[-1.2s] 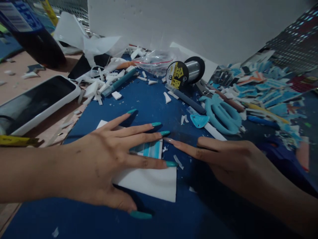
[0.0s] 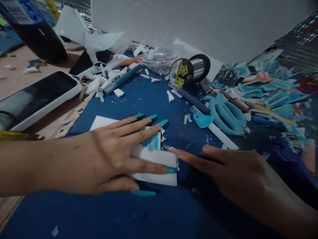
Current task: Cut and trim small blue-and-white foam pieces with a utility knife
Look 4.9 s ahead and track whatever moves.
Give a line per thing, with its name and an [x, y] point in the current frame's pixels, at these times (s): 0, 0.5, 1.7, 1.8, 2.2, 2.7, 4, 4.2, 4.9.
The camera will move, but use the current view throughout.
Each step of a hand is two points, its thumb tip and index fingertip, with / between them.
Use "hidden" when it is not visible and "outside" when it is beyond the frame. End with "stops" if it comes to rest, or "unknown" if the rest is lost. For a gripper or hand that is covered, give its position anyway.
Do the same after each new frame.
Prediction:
utility knife: [197, 155] [198, 156] [198, 154] [200, 154] [199, 155] [198, 155] [205, 154] [207, 153] [195, 156]
left hand: [138, 185]/[168, 167] [138, 179]/[169, 166] [135, 180]/[168, 169] [136, 178]/[169, 166] [137, 179]/[169, 169] [139, 182]/[169, 171] [137, 178]/[169, 168] stops
right hand: [221, 160]/[176, 153] [221, 161]/[178, 154] [217, 156]/[173, 151] [218, 158]/[173, 151] [217, 155]/[173, 151] [213, 156]/[172, 151] [232, 161]/[180, 152] [226, 159]/[181, 151] [209, 158]/[168, 150]

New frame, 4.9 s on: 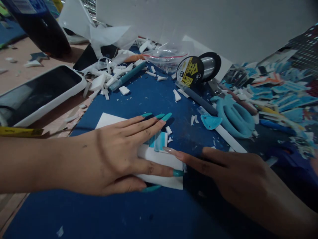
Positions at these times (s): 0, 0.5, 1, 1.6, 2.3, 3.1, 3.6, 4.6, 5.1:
utility knife: [203, 159] [204, 160] [204, 160] [202, 159] [201, 159] [211, 160] [210, 160] [210, 162] [217, 163]
right hand: [218, 161]/[175, 152] [219, 163]/[177, 154] [217, 163]/[175, 154] [220, 163]/[175, 153] [218, 162]/[176, 155] [228, 162]/[181, 155] [225, 160]/[180, 154] [238, 171]/[181, 156] [248, 173]/[187, 159]

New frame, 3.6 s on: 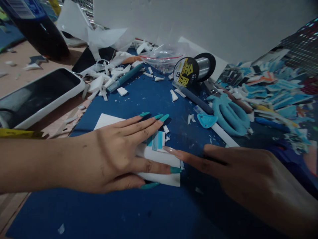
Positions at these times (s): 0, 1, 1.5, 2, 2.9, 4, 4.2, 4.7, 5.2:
white foam sheet with blue pattern: [144, 151] [144, 151] [145, 152] [143, 163] stops
utility knife: [205, 157] [205, 159] [212, 159] [205, 154] [195, 146] [190, 143] stops
left hand: [144, 177]/[173, 166] [141, 178]/[171, 168] [143, 182]/[175, 169] [143, 198]/[177, 168] [143, 203]/[171, 168] [141, 199]/[173, 167] [141, 196]/[173, 166] [141, 201]/[172, 168] [141, 197]/[172, 165]
right hand: [219, 157]/[177, 152] [232, 167]/[178, 154] [242, 169]/[184, 157] unknown

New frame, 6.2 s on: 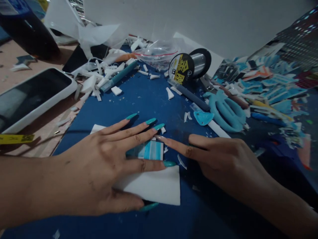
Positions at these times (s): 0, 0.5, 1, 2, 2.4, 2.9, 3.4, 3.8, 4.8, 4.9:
white foam sheet with blue pattern: [140, 163] [140, 163] [140, 163] [139, 162] [139, 162] [139, 162] [138, 171] [143, 166] [149, 161] [149, 161]
utility knife: [189, 143] [196, 144] [193, 141] [190, 143] [191, 134] [196, 129] [196, 136] [197, 137] [197, 137] [202, 135]
left hand: [139, 203]/[167, 164] [139, 206]/[167, 165] [138, 198]/[169, 163] [139, 198]/[169, 164] [138, 194]/[170, 165] [135, 192]/[171, 176] [137, 220]/[161, 179] [127, 214]/[166, 193] [128, 187]/[166, 168] [125, 176]/[162, 159]
right hand: [206, 146]/[166, 143] [214, 147]/[173, 141] [207, 146]/[172, 137] [213, 150]/[167, 142] [206, 142]/[169, 130] [201, 138]/[177, 124] [202, 137]/[178, 122] [202, 136]/[179, 121] [203, 137]/[179, 122] [207, 133]/[187, 117]

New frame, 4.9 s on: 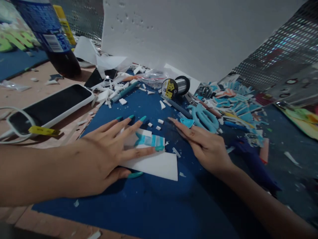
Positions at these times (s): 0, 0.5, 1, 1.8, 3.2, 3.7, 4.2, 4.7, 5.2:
white foam sheet with blue pattern: [148, 151] [142, 156] [160, 143] [161, 135] [161, 141] stops
utility knife: [185, 133] [184, 136] [189, 131] [185, 118] hidden [188, 143] [189, 143] [187, 141] [186, 143]
left hand: [129, 164]/[157, 147] [137, 171]/[146, 113] [138, 154]/[147, 113] [145, 154]/[151, 108] [131, 182]/[162, 157] [132, 182]/[162, 156] [131, 182]/[162, 156] stops
right hand: [189, 133]/[174, 120] [168, 154]/[175, 116] [169, 155]/[184, 112] [174, 141]/[175, 108] unknown

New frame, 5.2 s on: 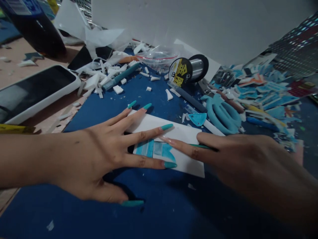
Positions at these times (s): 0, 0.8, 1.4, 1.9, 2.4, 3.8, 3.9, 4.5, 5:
utility knife: [199, 146] [202, 146] [207, 143] [215, 160] [207, 162] [209, 171] [207, 169] [208, 166] [207, 162]
left hand: [125, 196]/[168, 162] [125, 198]/[168, 164] [125, 192]/[167, 160] [130, 196]/[167, 171] [128, 192]/[166, 167] stops
right hand: [225, 155]/[172, 138] [230, 154]/[173, 142] [230, 152]/[186, 139] [244, 166]/[180, 150] [233, 169]/[169, 152] [233, 185]/[176, 156] [232, 183]/[176, 155] [238, 179]/[174, 157] [234, 173]/[173, 157]

